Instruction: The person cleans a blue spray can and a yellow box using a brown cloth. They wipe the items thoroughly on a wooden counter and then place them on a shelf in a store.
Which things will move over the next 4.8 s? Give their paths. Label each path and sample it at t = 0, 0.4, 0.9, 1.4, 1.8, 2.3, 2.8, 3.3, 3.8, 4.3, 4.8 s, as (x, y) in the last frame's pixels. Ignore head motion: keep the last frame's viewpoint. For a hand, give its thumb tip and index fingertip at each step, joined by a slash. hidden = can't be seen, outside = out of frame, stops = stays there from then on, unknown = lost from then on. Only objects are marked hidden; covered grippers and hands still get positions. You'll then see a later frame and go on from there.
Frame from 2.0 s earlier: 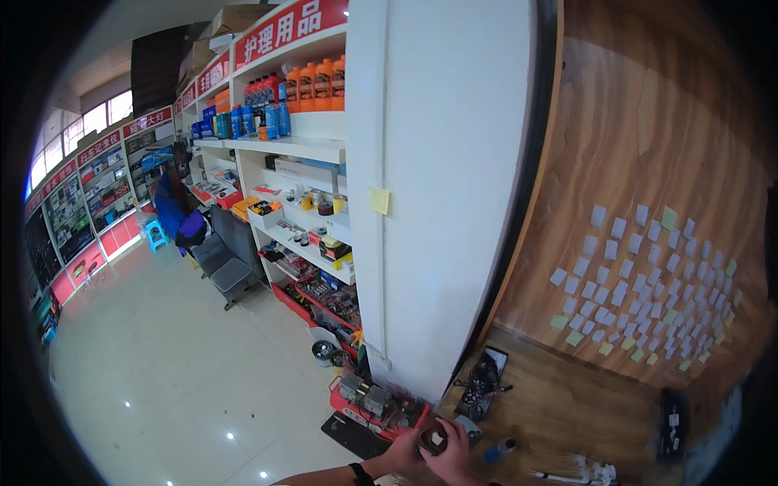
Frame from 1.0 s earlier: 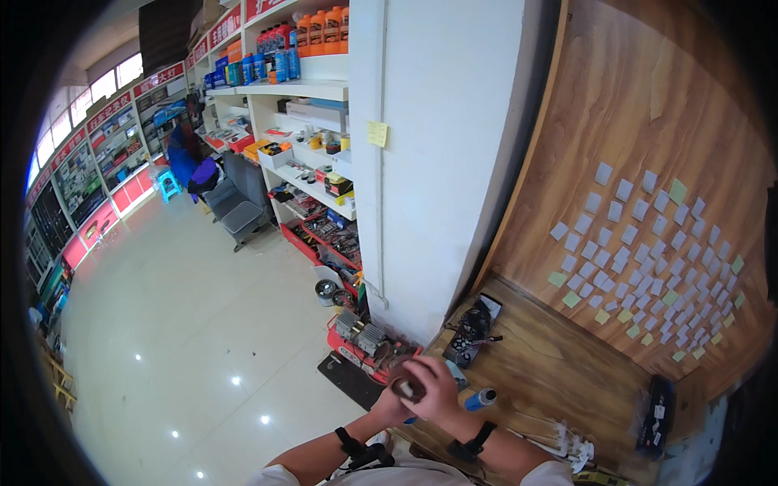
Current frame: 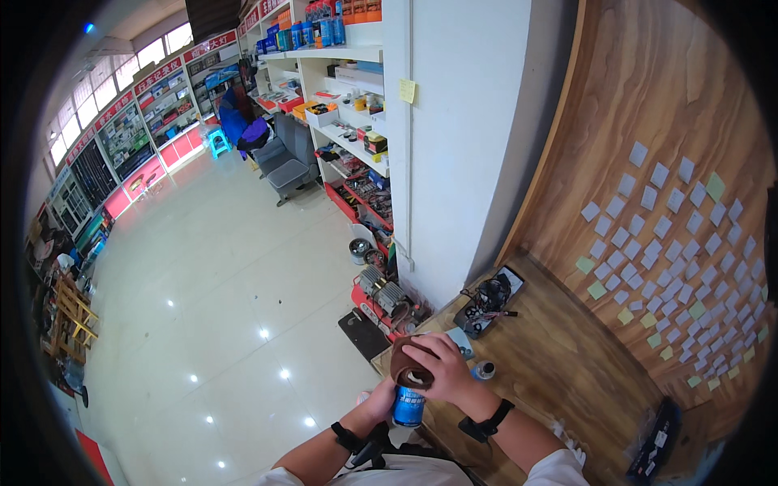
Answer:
blue-labeled bottle with black cap: (408, 403) (407, 368) (411, 354) (408, 398) (412, 361) (410, 377) (415, 407) (418, 379) (418, 365) (422, 409) (422, 370)
brown cloth: (412, 362) (414, 422) (415, 391) (416, 361) (411, 415) (451, 383) (432, 366) (450, 395) (425, 424) (443, 372) (431, 433)
left hand: (402, 364)/(419, 366) (388, 355)/(420, 363) (395, 346)/(430, 357) (402, 357)/(421, 357) (391, 343)/(424, 353) (402, 354)/(420, 359) (415, 356)/(435, 352) (408, 348)/(435, 356) (396, 344)/(425, 355) (419, 362)/(442, 358) (413, 347)/(430, 352)
right hand: (407, 377)/(404, 345) (411, 434)/(396, 417) (405, 406)/(400, 381) (412, 375)/(411, 343) (403, 428)/(398, 405) (440, 395)/(456, 363) (419, 383)/(431, 351) (435, 409)/(446, 377) (412, 442)/(411, 416) (429, 388)/(443, 355) (424, 447)/(423, 421)

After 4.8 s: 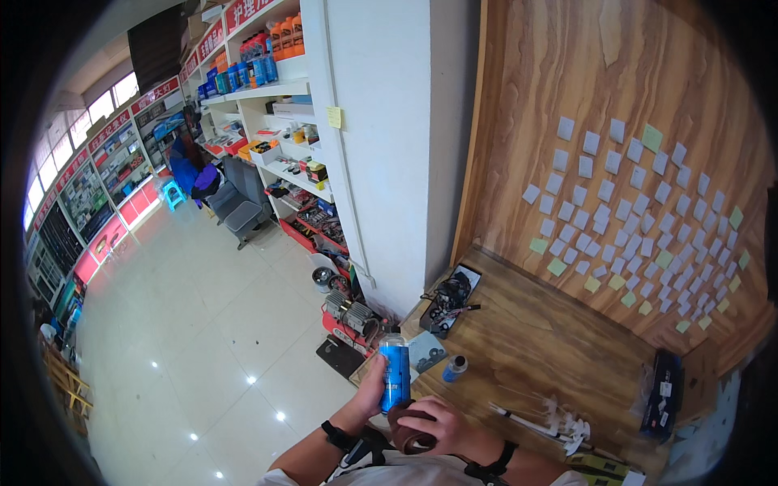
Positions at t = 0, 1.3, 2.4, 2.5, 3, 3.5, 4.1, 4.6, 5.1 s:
blue-labeled bottle with black cap: (394, 373) (413, 409) (400, 377) (400, 381) (410, 408) (410, 382) (414, 377) (412, 365) (407, 383)
brown cloth: (412, 429) (419, 371) (425, 421) (435, 408) (419, 370) (441, 384) (431, 423) (424, 419) (451, 376)
left hand: (380, 353)/(398, 355) (405, 367)/(409, 349) (393, 361)/(400, 353) (398, 367)/(403, 357) (407, 365)/(424, 358) (400, 362)/(413, 353) (400, 361)/(421, 363) (395, 356)/(424, 359) (399, 366)/(411, 362)
right hand: (409, 444)/(400, 417) (411, 391)/(415, 359) (420, 440)/(410, 411) (424, 420)/(426, 386) (408, 389)/(411, 356) (427, 402)/(440, 365) (424, 439)/(420, 408) (411, 438)/(404, 412) (438, 394)/(449, 358)

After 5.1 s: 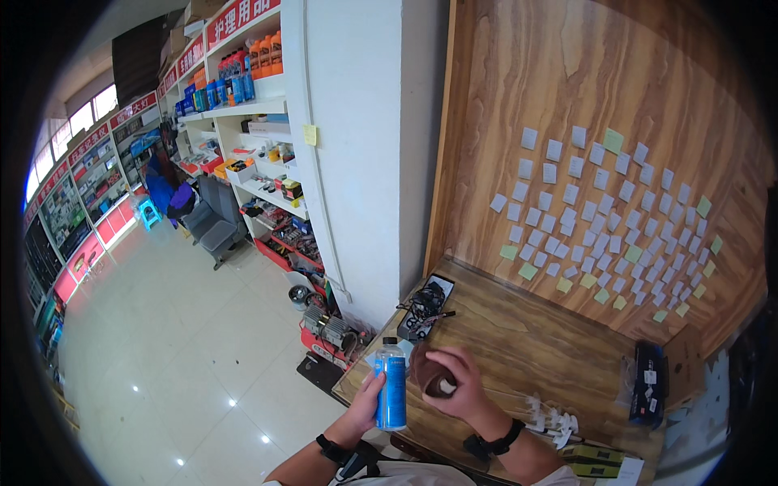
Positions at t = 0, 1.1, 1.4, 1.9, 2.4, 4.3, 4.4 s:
blue-labeled bottle with black cap: (390, 386) (393, 373) (392, 386) (387, 375) (394, 377) (370, 374) (370, 375)
brown cloth: (432, 372) (406, 420) (425, 375) (409, 423) (409, 373) (443, 430) (444, 431)
left hand: (381, 370)/(393, 367) (376, 365)/(391, 354) (376, 366)/(399, 361) (375, 362)/(397, 364) (385, 344)/(419, 347) (382, 384)/(367, 366) (381, 384)/(368, 366)
right hand: (420, 390)/(428, 354) (398, 441)/(389, 418) (415, 392)/(422, 355) (409, 449)/(392, 422) (397, 404)/(402, 367) (436, 427)/(444, 414) (437, 428)/(445, 414)

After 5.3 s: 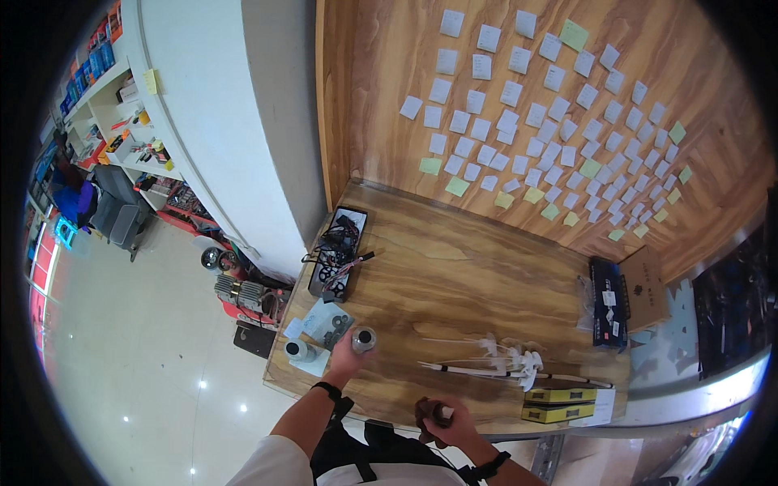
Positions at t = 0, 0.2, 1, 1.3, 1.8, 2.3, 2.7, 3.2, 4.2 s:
blue-labeled bottle with black cap: (362, 340) (363, 363) (308, 438) (269, 393) (299, 456) (281, 407) (278, 391) (289, 402) (305, 423)
brown cloth: (433, 418) (438, 407) (303, 399) (318, 434) (288, 409) (322, 445) (318, 428) (332, 410) (315, 376)
left hand: (375, 350)/(358, 327) (370, 370)/(356, 350) (310, 400)/(298, 365) (247, 369)/(285, 354) (251, 396)/(294, 362) (248, 384)/(293, 358) (251, 382)/(302, 357) (287, 371)/(298, 359) (287, 374)/(299, 348)
right hand: (425, 417)/(430, 399) (424, 409)/(430, 387) (298, 414)/(284, 386) (325, 453)/(298, 442) (293, 425)/(272, 398) (325, 454)/(299, 433) (312, 444)/(292, 424) (330, 429)/(314, 395) (311, 403)/(299, 366)

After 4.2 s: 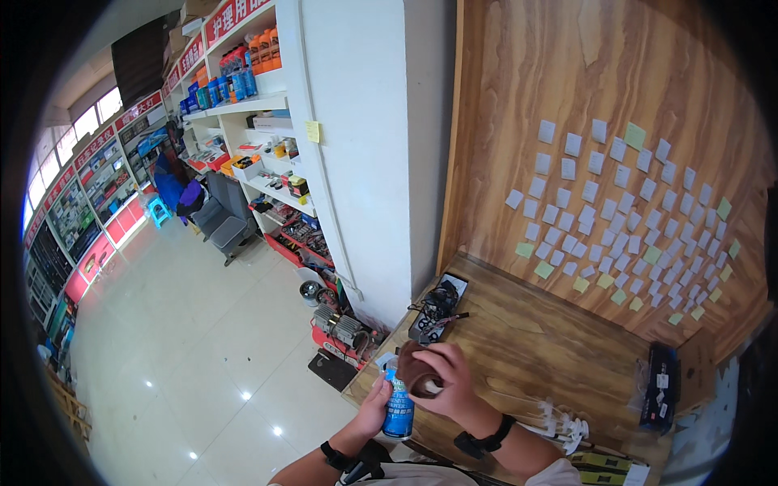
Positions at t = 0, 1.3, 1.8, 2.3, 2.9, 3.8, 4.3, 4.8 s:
blue-labeled bottle with black cap: (397, 405) (387, 384) (399, 408) (396, 405) (390, 392) (399, 395) (393, 381) (407, 414)
brown cloth: (421, 371) (421, 423) (408, 391) (417, 382) (428, 413) (426, 383) (415, 430) (414, 384)
right hand: (406, 393)/(414, 358) (413, 444)/(410, 409) (398, 412)/(395, 384) (404, 404)/(408, 372) (418, 427)/(421, 398) (410, 403)/(416, 371) (409, 445)/(407, 413) (405, 401)/(410, 370)

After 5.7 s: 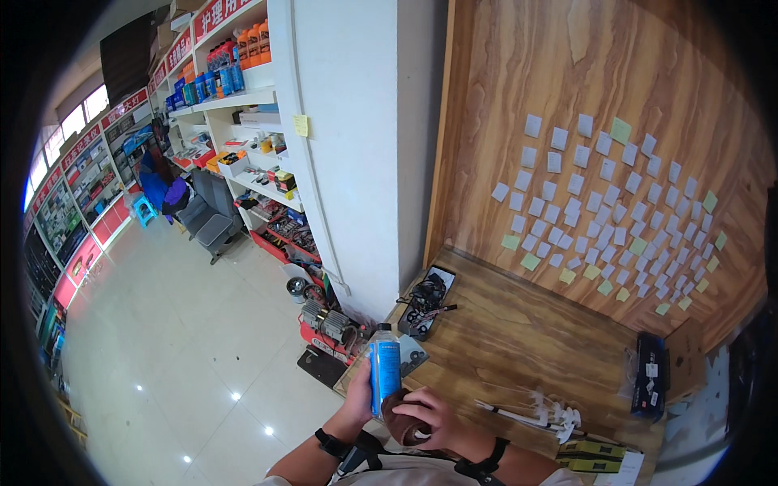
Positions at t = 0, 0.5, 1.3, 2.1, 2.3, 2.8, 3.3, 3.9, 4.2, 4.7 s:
blue-labeled bottle with black cap: (382, 360) (382, 360) (382, 360) (382, 360) (382, 360) (382, 360) (382, 360) (382, 360) (384, 358) (287, 363)
blue-labeled bottle with black cap: (385, 372) (395, 378) (390, 378) (420, 417) (419, 413) (412, 430) (409, 424) (426, 421) (438, 423) (366, 407)
brown cloth: (405, 418) (411, 390) (411, 414) (450, 417) (439, 432) (459, 396) stops
left hand: (363, 353)/(392, 356) (382, 359)/(414, 359) (374, 358)/(411, 367) (412, 394)/(444, 400) (413, 401)/(446, 408) (408, 415)/(414, 418) (410, 418)/(409, 416) (406, 406)/(394, 396) (393, 382)/(369, 362) (330, 391)/(313, 373)
right hand: (400, 435)/(396, 402) (396, 407)/(400, 376) (399, 426)/(405, 396) (429, 421)/(444, 409) (427, 448)/(425, 429) (447, 393)/(459, 383) (425, 399)/(435, 379) (414, 430)/(423, 413) (422, 431)/(432, 416) (353, 417)/(362, 400)

